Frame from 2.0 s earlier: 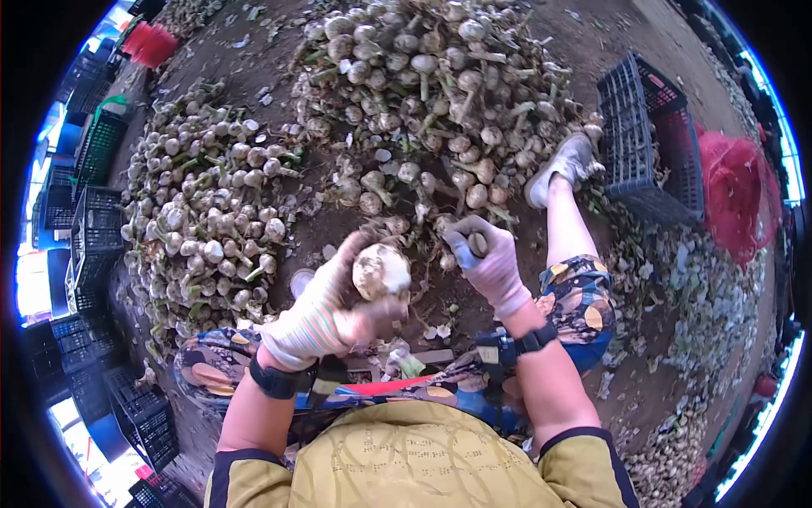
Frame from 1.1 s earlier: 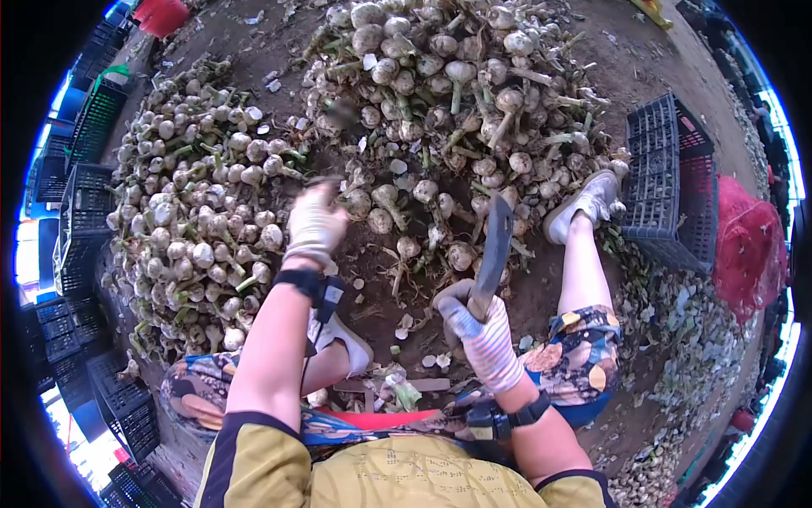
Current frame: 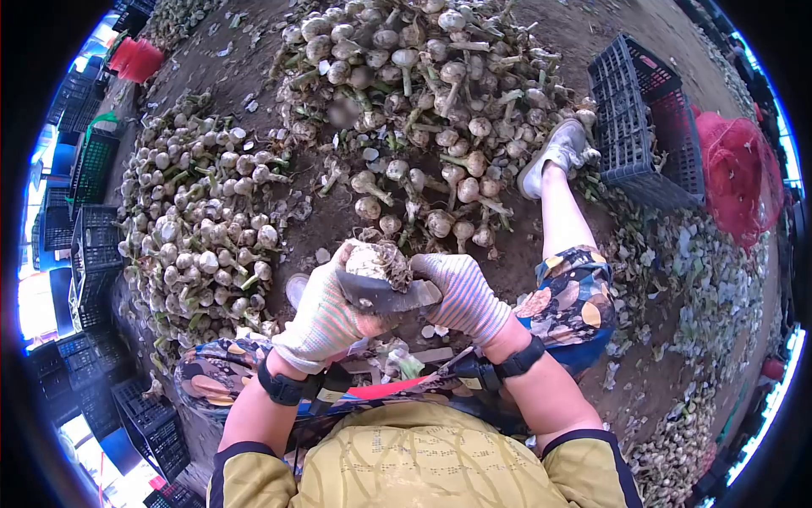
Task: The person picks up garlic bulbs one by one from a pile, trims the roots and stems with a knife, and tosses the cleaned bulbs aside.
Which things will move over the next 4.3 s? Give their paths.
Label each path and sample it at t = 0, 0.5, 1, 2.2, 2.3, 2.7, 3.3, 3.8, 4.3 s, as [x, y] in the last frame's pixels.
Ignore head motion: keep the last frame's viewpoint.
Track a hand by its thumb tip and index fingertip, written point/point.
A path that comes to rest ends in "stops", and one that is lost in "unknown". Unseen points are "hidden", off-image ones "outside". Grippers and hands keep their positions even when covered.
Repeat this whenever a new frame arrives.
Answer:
curved knife: [387, 296] [393, 284] [439, 203] [456, 185] [460, 182] [439, 183] [432, 239] [388, 260] [375, 319]
garlic bulb: [374, 265] [364, 285] [325, 257] hidden hidden hidden hidden hidden hidden
garlic bulb: [367, 207] [367, 207] [367, 207] [367, 207] [367, 207] [373, 231] [314, 274] [334, 277] [370, 286]
left hand: [411, 317]/[395, 262] [384, 324]/[394, 288] [295, 277]/[331, 242] [204, 243]/[202, 243] [283, 200]/[285, 197] [375, 217]/[377, 211] [294, 265]/[322, 232] [337, 309]/[333, 240] [382, 332]/[367, 266]
right hand: [418, 292]/[412, 274] [413, 281]/[408, 270] [428, 243]/[430, 240] [420, 233]/[425, 239] [420, 231]/[424, 236] [414, 230]/[417, 231] [416, 262]/[423, 262] [404, 294]/[408, 280] [405, 314]/[402, 289]

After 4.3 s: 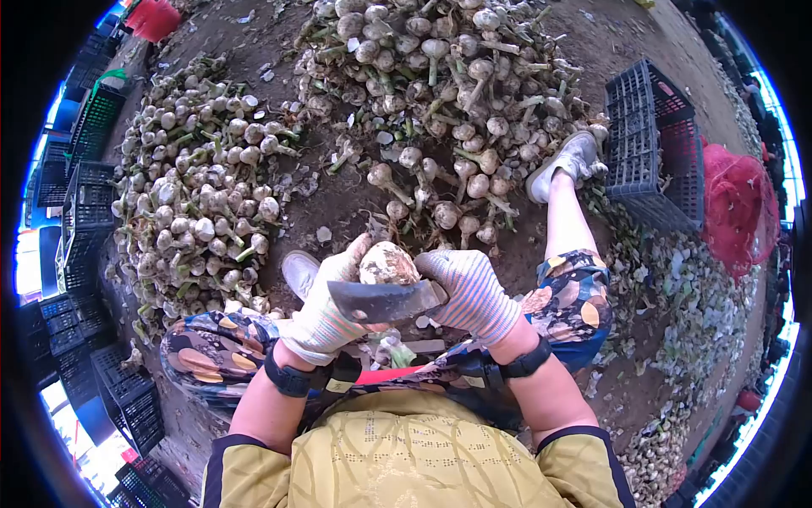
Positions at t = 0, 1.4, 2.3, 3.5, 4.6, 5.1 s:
curved knife: [387, 301] [409, 212] [466, 192] [484, 180] [477, 198] [452, 198]
garlic bulb: [379, 175] [399, 168] [373, 233] hidden hidden hidden
garlic bulb: hidden hidden hidden [342, 148] [360, 212] [180, 207]
left hand: [397, 315]/[384, 246] [404, 220]/[399, 175] [371, 271]/[361, 204] [366, 158]/[340, 141] [364, 231]/[374, 185] [149, 226]/[172, 180]
right hand: [418, 299]/[418, 273] [437, 240]/[443, 223] [449, 221]/[451, 223] [434, 213]/[434, 216] [443, 238]/[446, 237] [424, 244]/[422, 249]

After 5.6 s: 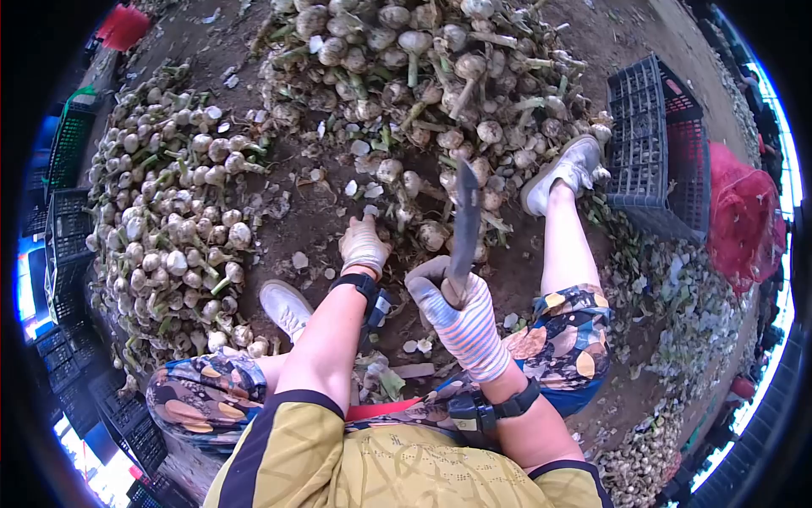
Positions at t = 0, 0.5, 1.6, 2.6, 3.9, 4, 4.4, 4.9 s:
curved knife: [463, 235] [450, 242] [478, 270] [536, 248] [428, 252] [466, 245] [426, 284] [512, 230]
garlic bulb: [378, 234] [349, 237] [343, 374] hidden hidden hidden hidden hidden
garlic bulb: hidden hidden hidden hidden [388, 421] [331, 312] [331, 346] hidden
left hand: [386, 248]/[368, 218] [354, 273]/[357, 208] [378, 422]/[362, 334] [322, 204]/[329, 206] [402, 433]/[415, 375] [326, 357]/[327, 275] [261, 323]/[292, 302] [327, 171]/[333, 175]
right hand: [413, 284]/[413, 279] [421, 298]/[422, 296] [446, 300]/[446, 294] [457, 291]/[454, 291] [441, 284]/[443, 273] [432, 291]/[435, 287] [395, 309]/[397, 305] [449, 279]/[446, 281]

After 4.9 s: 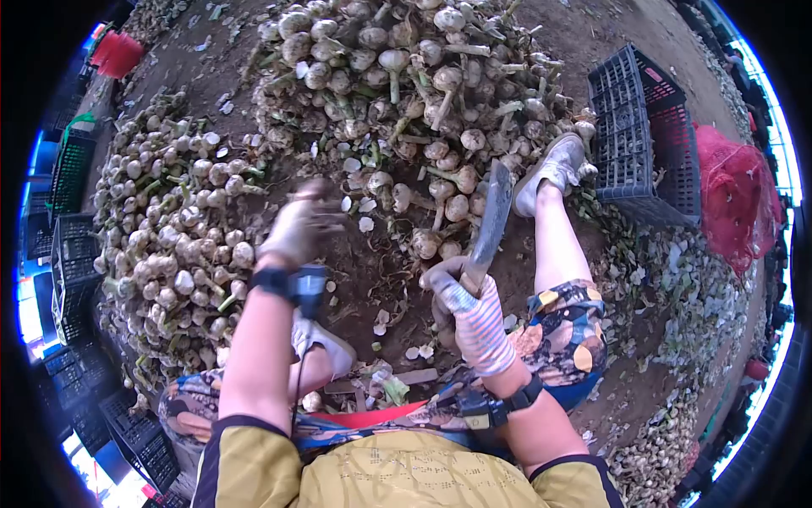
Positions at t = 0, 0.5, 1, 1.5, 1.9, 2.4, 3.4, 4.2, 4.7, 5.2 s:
curved knife: [490, 229] [450, 271] [371, 334] [451, 271] [397, 271] [514, 233] [402, 276] [383, 304] [370, 369] [463, 276]
garlic bulb: [379, 184] [363, 222] [382, 313] [322, 342] [304, 337] hidden hidden hidden hidden hidden
garlic bulb: [401, 197] [401, 197] [401, 197] [401, 197] [401, 197] [401, 197] [322, 299] [355, 320] [369, 345] [143, 334]
left hand: [320, 188]/[326, 192] [361, 251]/[369, 210] [394, 365]/[373, 277] [316, 387]/[340, 300] [253, 328]/[296, 284] [283, 225]/[282, 212] [338, 326]/[342, 297] [381, 369]/[356, 277] [402, 402]/[381, 333] [149, 370]/[169, 322]
right hand: [433, 279]/[431, 282] [422, 282]/[427, 273] [408, 345]/[411, 321] [427, 279]/[427, 278] [381, 322]/[383, 314] [451, 273]/[447, 277] [417, 306]/[422, 296] [416, 336]/[420, 321] [406, 363]/[401, 342] [434, 285]/[437, 284]

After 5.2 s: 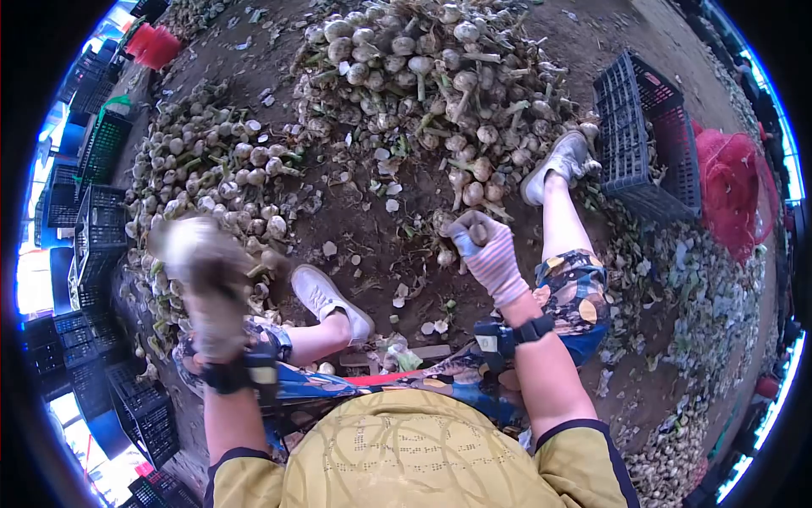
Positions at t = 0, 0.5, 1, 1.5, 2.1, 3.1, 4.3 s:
curved knife: [475, 226] [545, 165] [435, 205] [461, 214] [412, 234] [400, 290] [516, 175]
garlic bulb: [444, 222] [445, 226] [395, 219] [349, 222] [405, 246] [385, 280] hidden
left hand: [192, 264]/[218, 236] [455, 225]/[445, 202] [406, 233]/[404, 208] [366, 243]/[371, 216] [411, 274]/[407, 221] [411, 319]/[406, 274] [435, 241]/[429, 209]
right hand: [450, 233]/[452, 233] [485, 197]/[482, 201] [448, 236]/[452, 230] [441, 253]/[443, 252] [433, 270]/[432, 252] [416, 277]/[420, 269] [475, 214]/[475, 214]

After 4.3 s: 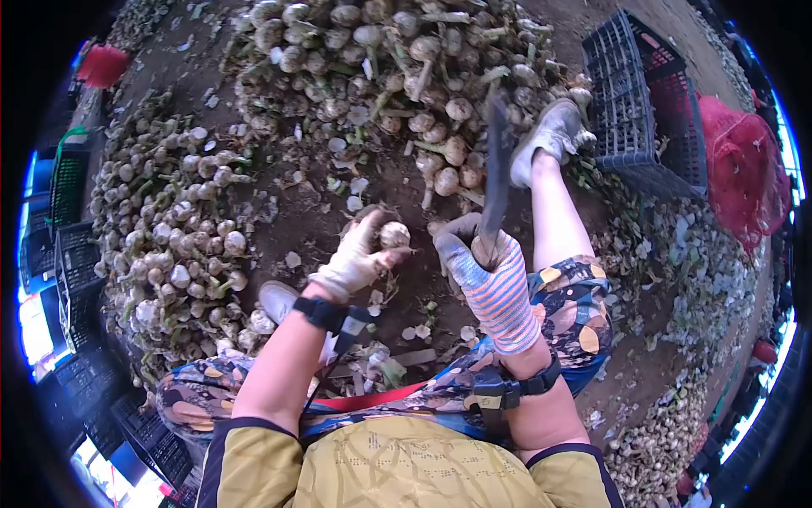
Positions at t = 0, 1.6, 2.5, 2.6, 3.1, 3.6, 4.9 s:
curved knife: [495, 184] [400, 269] [603, 212] [614, 205] [492, 181] [361, 320] [500, 198]
garlic bulb: [392, 236] [294, 311] hidden hidden hidden hidden hidden
garlic bulb: [440, 229] [440, 229] [440, 229] [440, 229] [406, 220] [353, 298] hidden
left hand: [402, 254]/[391, 214] [285, 323]/[308, 280] [282, 239]/[291, 236] [402, 233]/[389, 221] [411, 246]/[405, 208] [380, 344]/[364, 296] [286, 238]/[279, 211]
right hand: [440, 245]/[440, 243] [380, 311]/[384, 303] [534, 222]/[521, 226] [546, 219]/[530, 223] [455, 248]/[457, 244] [392, 321]/[390, 298] [437, 254]/[433, 263]

